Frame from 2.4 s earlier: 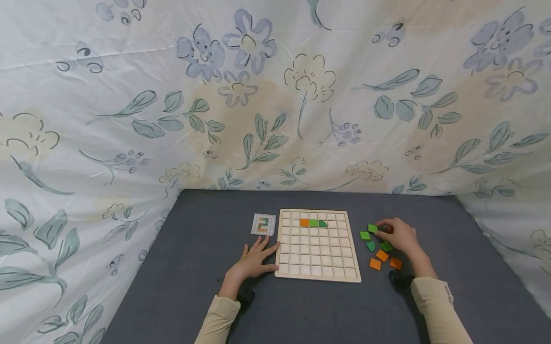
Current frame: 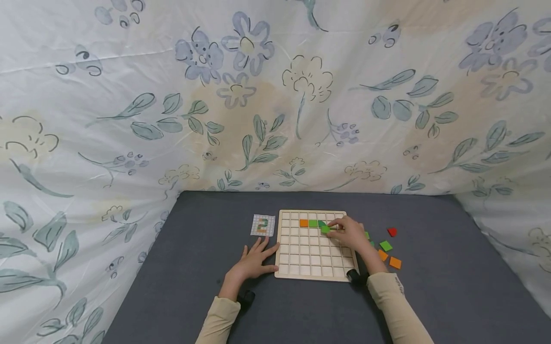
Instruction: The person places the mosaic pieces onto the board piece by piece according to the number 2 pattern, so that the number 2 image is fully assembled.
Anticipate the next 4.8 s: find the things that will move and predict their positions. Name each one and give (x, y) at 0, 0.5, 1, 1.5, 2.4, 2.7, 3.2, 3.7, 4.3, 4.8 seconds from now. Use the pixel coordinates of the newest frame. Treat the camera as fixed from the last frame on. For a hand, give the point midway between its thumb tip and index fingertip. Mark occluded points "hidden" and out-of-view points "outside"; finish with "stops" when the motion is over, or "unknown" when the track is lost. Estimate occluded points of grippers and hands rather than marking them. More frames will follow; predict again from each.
right hand: (329, 232) (327, 232) (326, 233) (328, 233) (344, 231) (351, 232) (363, 234) (370, 241) (372, 247) (373, 246)

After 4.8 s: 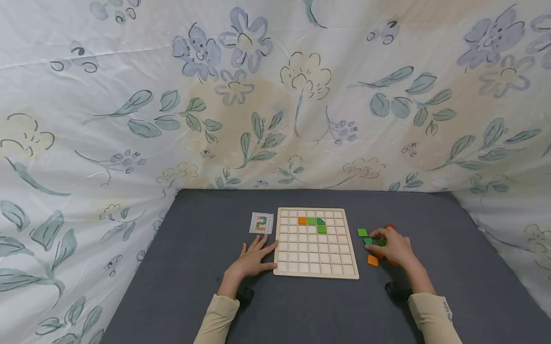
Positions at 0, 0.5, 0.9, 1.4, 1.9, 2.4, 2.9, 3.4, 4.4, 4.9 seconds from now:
dark green quarter-circle tile: (368, 241) (364, 240) (353, 238) (338, 236) (327, 236) (325, 236) stops
right hand: (371, 243) (367, 242) (355, 240) (340, 238) (330, 239) (327, 238) (331, 239) (328, 239) (331, 238) (341, 234)

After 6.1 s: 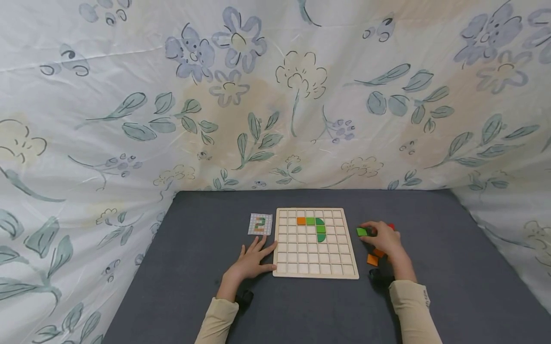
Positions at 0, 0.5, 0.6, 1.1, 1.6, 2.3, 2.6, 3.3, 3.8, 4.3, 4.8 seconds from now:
light green square tile: (362, 232) (361, 232) (361, 232) (357, 230) (349, 230) (339, 231) (333, 232) (319, 235) (312, 236) stops
right hand: (363, 233) (367, 234) (367, 234) (362, 231) (354, 232) (343, 233) (338, 234) (322, 237) (316, 238) stops

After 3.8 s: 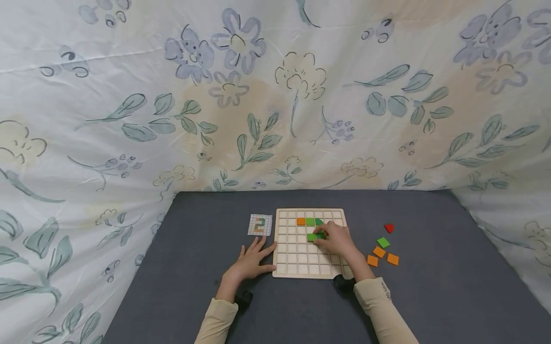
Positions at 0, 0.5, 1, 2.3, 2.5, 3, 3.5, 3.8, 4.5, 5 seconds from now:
right hand: (315, 239) (315, 240) (316, 240) (336, 234) (339, 233) (352, 230) (366, 229) (374, 231) (388, 232) (395, 231)

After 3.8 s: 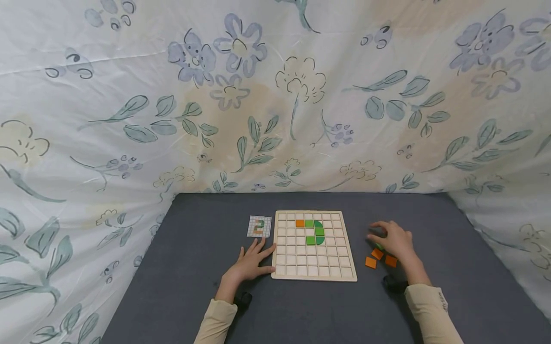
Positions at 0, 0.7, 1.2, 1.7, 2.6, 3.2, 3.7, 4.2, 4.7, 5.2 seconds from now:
red quarter-circle tile: (387, 231) (387, 231) (388, 230) (388, 229) (387, 231) (387, 231) (387, 231) (381, 229) (369, 227) (356, 226)
right hand: (372, 233) (386, 234) (392, 233) (394, 233) (392, 233) (390, 235) (392, 235) (386, 232) (372, 229) (359, 228)

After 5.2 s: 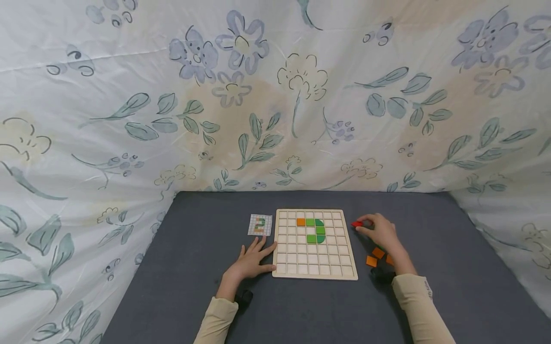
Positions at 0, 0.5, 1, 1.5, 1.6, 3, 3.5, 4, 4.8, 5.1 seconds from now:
red quarter-circle tile: (357, 224) (347, 225) (337, 225) (329, 227) (326, 228) (303, 237) stops
right hand: (360, 226) (349, 226) (340, 227) (329, 229) (328, 230) (303, 239) (304, 239) (305, 240) (307, 239) (312, 238)

